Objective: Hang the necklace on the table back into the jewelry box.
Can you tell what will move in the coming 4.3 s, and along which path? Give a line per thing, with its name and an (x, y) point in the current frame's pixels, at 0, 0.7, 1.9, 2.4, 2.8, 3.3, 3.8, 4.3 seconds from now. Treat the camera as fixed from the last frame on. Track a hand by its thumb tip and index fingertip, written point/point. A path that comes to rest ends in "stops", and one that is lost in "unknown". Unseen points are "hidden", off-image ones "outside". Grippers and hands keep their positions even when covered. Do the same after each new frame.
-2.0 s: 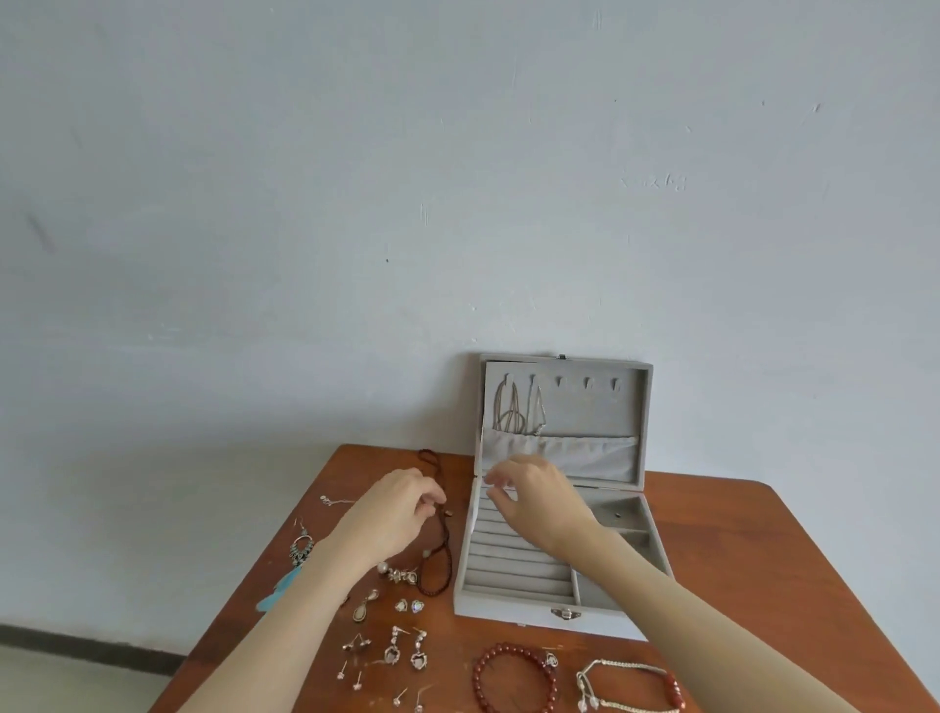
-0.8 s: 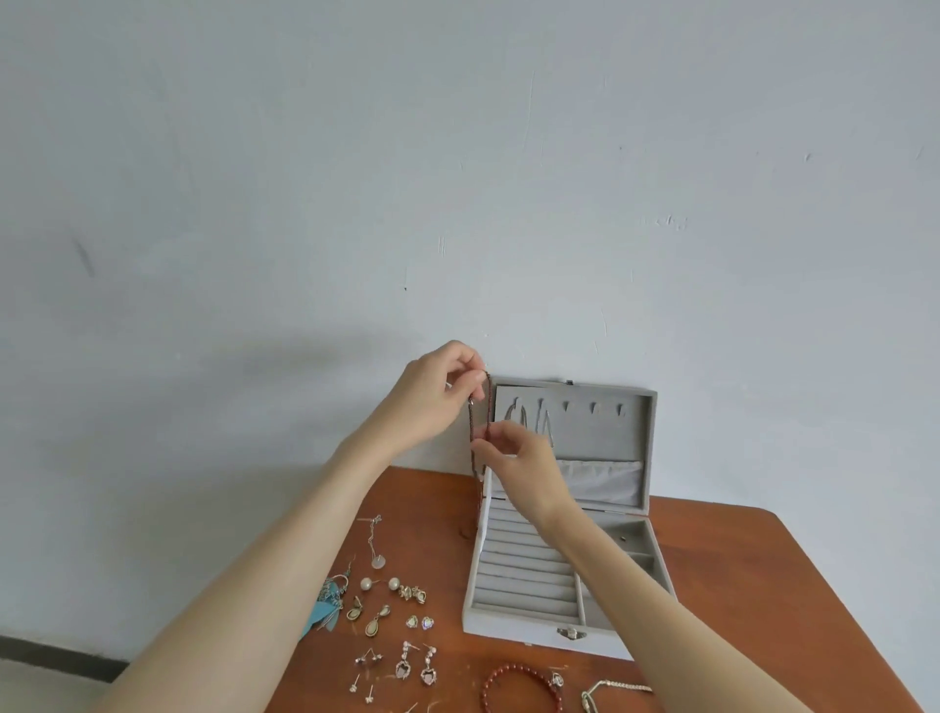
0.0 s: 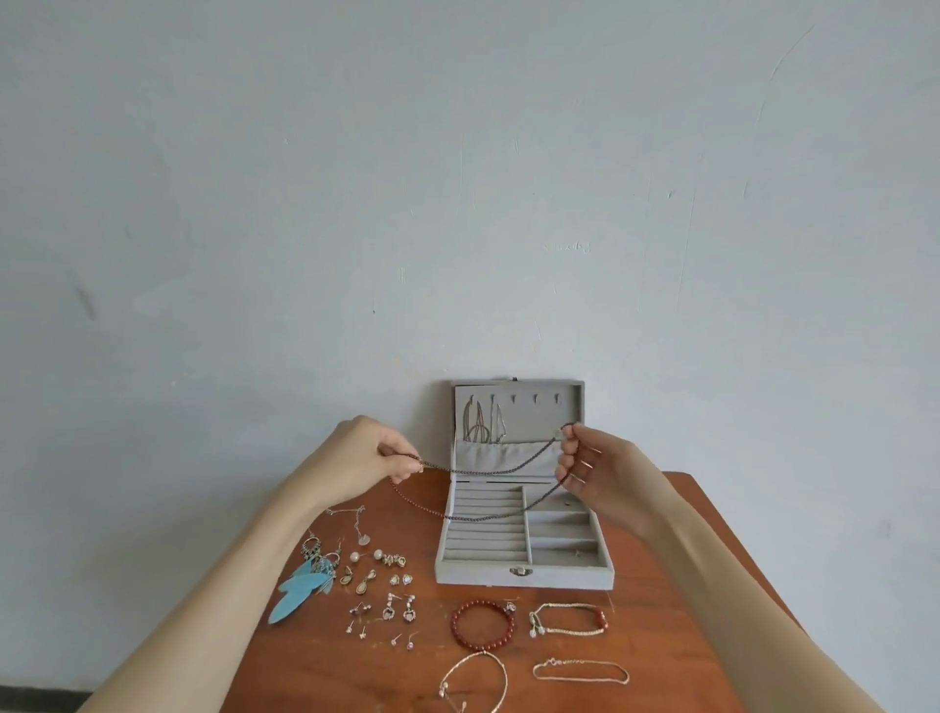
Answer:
dark red beaded necklace: (485, 492) (481, 509) (490, 480) (523, 504) (536, 484) (519, 422) stops
left hand: (422, 463)/(426, 470) (481, 436)/(480, 443) (465, 506)/(468, 521) (528, 513)/(536, 486) (512, 455)/(518, 477) (513, 400)/(510, 411) (508, 393)/(498, 414) (512, 429)/(514, 431)
right hand: (566, 429)/(562, 432) (491, 471)/(476, 485) (525, 417)/(529, 449) (502, 444)/(509, 472) (524, 436)/(536, 459) (525, 401)/(534, 415) (527, 395)/(541, 417) (533, 422)/(531, 425)

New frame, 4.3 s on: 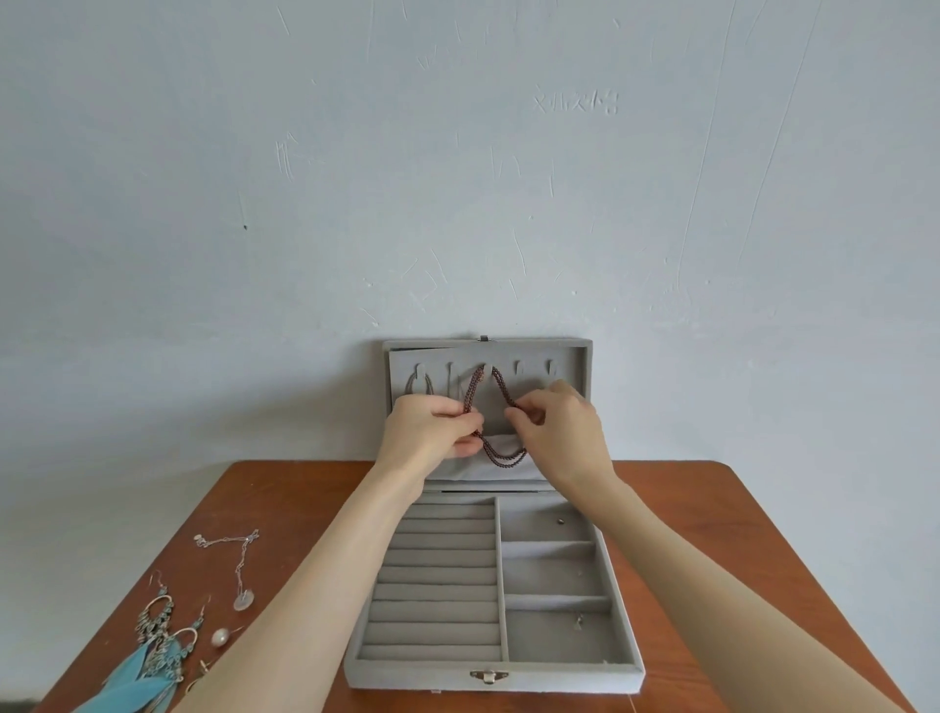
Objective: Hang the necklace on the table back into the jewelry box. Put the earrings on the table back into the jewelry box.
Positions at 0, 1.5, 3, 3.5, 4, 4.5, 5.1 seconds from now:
dark red beaded necklace: (492, 416) (486, 401) stops
blue feather earring: (144, 647) (144, 647) (144, 647) (174, 636) (148, 578) (410, 553) (547, 417)
blue feather earring: (169, 666) (169, 666) (169, 666) (174, 670) (171, 633) (496, 617) (591, 438)
left hand: (479, 418)/(482, 419) (467, 410)/(461, 401) (119, 602)/(137, 575) (162, 559)/(167, 559) (106, 499)/(88, 522) (417, 448)/(428, 447) (547, 359)/(554, 354)
right hand: (512, 404)/(508, 407) (509, 410)/(505, 406) (211, 597)/(220, 584) (196, 582)/(220, 582) (211, 539)/(197, 558) (497, 461)/(489, 477) (581, 382)/(575, 391)

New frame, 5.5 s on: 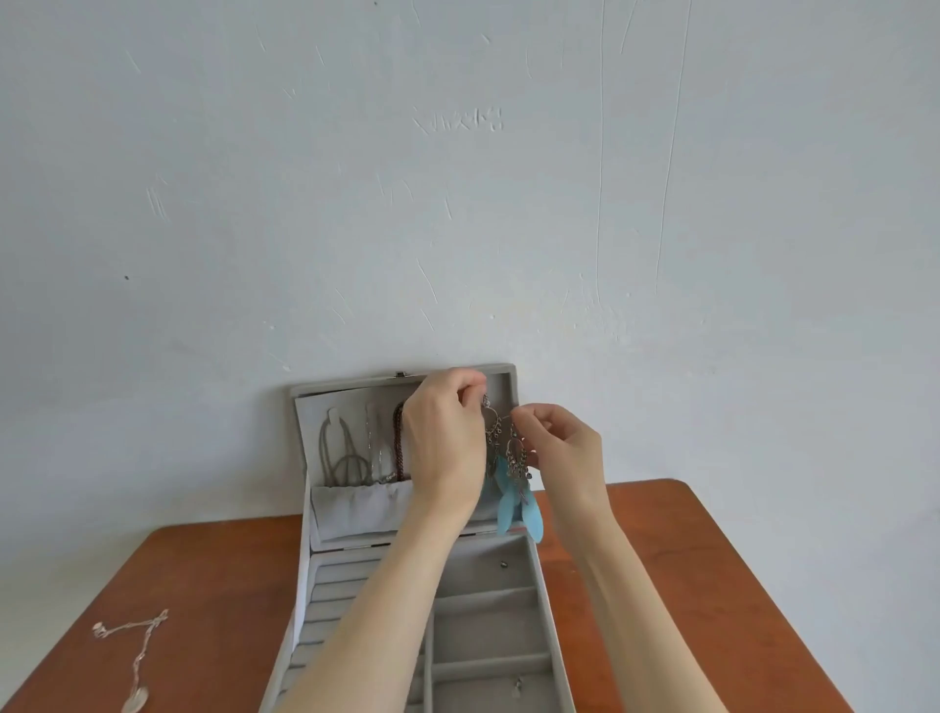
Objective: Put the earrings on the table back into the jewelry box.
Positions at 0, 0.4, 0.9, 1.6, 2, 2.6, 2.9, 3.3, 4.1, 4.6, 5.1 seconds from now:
blue feather earring: (499, 448) (498, 453) (481, 460) (481, 460) (481, 460) (481, 460) (481, 460) (447, 459) (431, 444) (450, 457) (467, 446)
blue feather earring: (520, 485) (527, 488) (500, 476) (481, 474) (477, 475) (475, 475) (475, 475) (444, 468) (427, 470) (449, 467) (469, 461)
left hand: (473, 386)/(484, 390) (461, 408)/(481, 417) (415, 403)/(421, 374) (399, 388)/(396, 374) (403, 391)/(397, 375) (400, 404)/(399, 379) (408, 504)/(411, 486) (404, 522)/(409, 501) (405, 482)/(397, 452) (398, 483)/(404, 459) (390, 478)/(408, 467)
right hand: (513, 415)/(509, 424) (515, 418)/(511, 429) (491, 402)/(487, 405) (491, 381)/(483, 386) (486, 382)/(480, 383) (506, 441)/(490, 445) (475, 432)/(506, 479) (439, 425)/(449, 471) (442, 472)/(439, 466) (459, 481)/(450, 464) (474, 492)/(471, 501)

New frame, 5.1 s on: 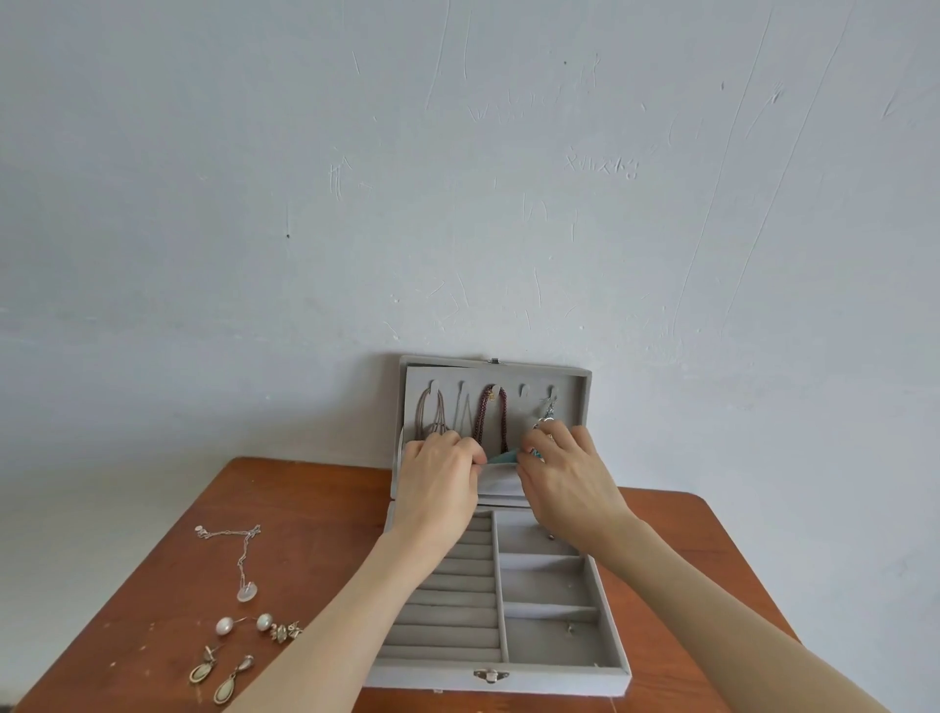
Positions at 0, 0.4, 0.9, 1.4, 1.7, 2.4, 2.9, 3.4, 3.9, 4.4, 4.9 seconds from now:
blue feather earring: (538, 445) (552, 432) stops
pearl stud earring: (225, 625) (225, 625) (225, 625) (225, 625) (224, 617) (390, 528) (412, 513) (413, 512) (413, 520) stops
pearl stud earring: (264, 622) (264, 622) (264, 622) (264, 622) (256, 621) (444, 511) (429, 510) (426, 512) (422, 520) stops
left hand: (476, 446)/(487, 441) (476, 450)/(482, 442) (350, 561)/(371, 526) (202, 635)/(221, 602) (235, 604)/(236, 590) (385, 519)/(399, 498) (398, 537)/(406, 524) (400, 524)/(410, 518) (396, 543)/(412, 531) (342, 535)/(353, 502) (283, 620)/(296, 600)
right hand: (536, 472)/(534, 479) (533, 489)/(524, 477) (429, 594)/(416, 557) (258, 609)/(268, 584) (264, 597)/(264, 589) (447, 516)/(444, 497) (435, 509)/(428, 503) (435, 509)/(424, 502) (432, 517)/(424, 515) (410, 522)/(408, 497) (286, 621)/(291, 597)

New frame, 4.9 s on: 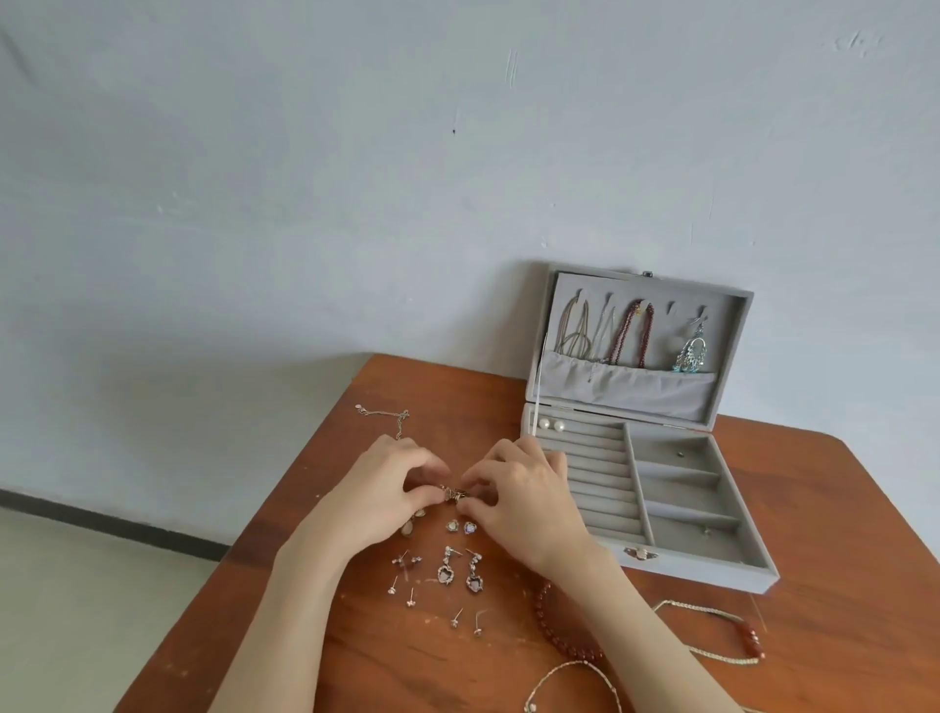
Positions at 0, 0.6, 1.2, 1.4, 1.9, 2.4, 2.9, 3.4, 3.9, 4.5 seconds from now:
gold flower cluster earring: (446, 492) (447, 464) (513, 446) (583, 428) stops
gold flower cluster earring: (458, 495) (463, 472) (593, 414) (625, 415) (620, 418) (607, 424) (595, 432) stops
left hand: (445, 486)/(455, 472) (445, 461)/(452, 455) (515, 446)/(524, 440) (582, 419)/(591, 417) (575, 412)/(592, 413) (583, 415)/(592, 415) (584, 418)/(591, 419) (602, 410)/(603, 386) (378, 458)/(392, 436) (387, 494)/(391, 502)
right hand: (453, 485)/(451, 468) (468, 465)/(463, 467) (598, 419)/(588, 402) (618, 418)/(621, 415) (621, 421)/(616, 407) (606, 424)/(606, 411) (601, 425)/(591, 419) (611, 420)/(601, 400) (457, 463)/(446, 437) (402, 500)/(399, 499)

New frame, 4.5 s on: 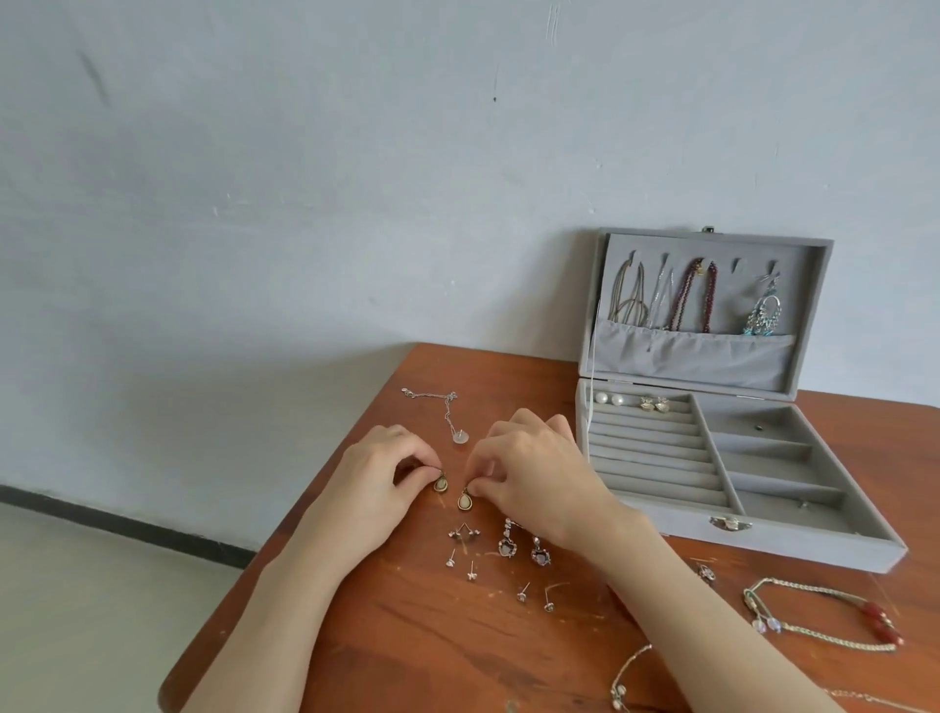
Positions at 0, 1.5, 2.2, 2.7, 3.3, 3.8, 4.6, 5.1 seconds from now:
gold teardrop earring: (441, 482) (603, 423) (605, 421) (605, 420) (607, 419) (609, 417) hidden hidden
gold teardrop earring: (466, 500) (618, 424) (616, 422) (617, 420) (624, 418) (624, 418) hidden hidden
small silver heart stud: (513, 500) (513, 500) (513, 500) (513, 500) (513, 500) (518, 502) (668, 406) (651, 412)
small silver heart stud: (531, 502) (531, 502) (531, 502) (531, 502) (531, 502) (529, 502) (671, 409) (659, 417)
left hand: (440, 470)/(445, 476) (601, 386)/(603, 388) (606, 386)/(600, 378) (604, 392)/(603, 380) (506, 464)/(525, 469) (529, 506)/(531, 505) (661, 393)/(674, 400) (636, 404)/(658, 399)
right hand: (457, 471)/(453, 473) (625, 401)/(605, 399) (618, 406)/(607, 409) (616, 397)/(610, 396) (542, 450)/(523, 445) (521, 482)/(512, 478) (675, 405)/(665, 406) (665, 409)/(651, 409)

